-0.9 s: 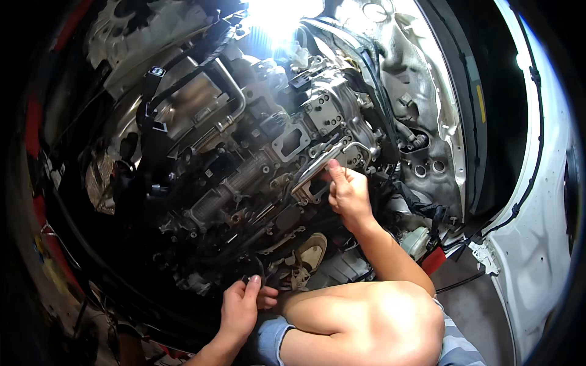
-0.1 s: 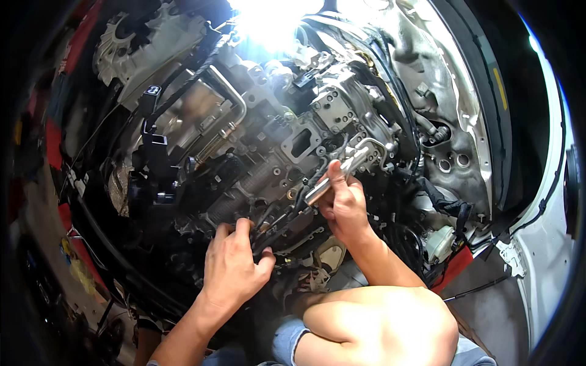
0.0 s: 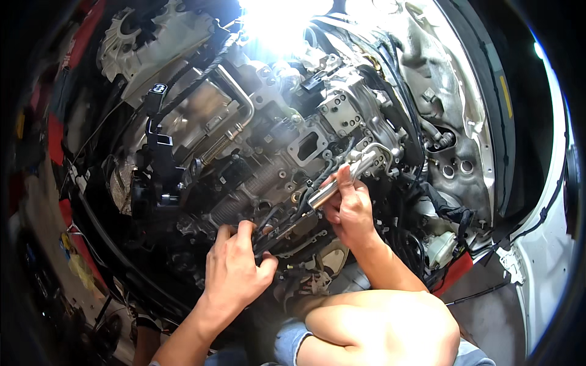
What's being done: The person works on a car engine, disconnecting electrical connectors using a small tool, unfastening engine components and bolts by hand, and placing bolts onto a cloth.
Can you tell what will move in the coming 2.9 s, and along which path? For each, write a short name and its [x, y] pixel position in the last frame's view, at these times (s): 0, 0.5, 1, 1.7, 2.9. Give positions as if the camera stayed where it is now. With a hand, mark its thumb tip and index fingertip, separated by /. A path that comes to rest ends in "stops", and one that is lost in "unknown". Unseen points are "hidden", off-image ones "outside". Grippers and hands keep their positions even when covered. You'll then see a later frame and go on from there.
silver fuel rail with attached pipe and wiring: [319, 199] [326, 200] [329, 197] [330, 203] [326, 204]
left hand: [266, 256]/[250, 230] [271, 261]/[258, 241] [265, 260]/[258, 236] [254, 269]/[254, 241] [262, 263]/[258, 243]
right hand: [346, 166]/[328, 187] [371, 130]/[381, 143] [354, 142]/[371, 146] [364, 140]/[383, 152] [369, 140]/[374, 151]

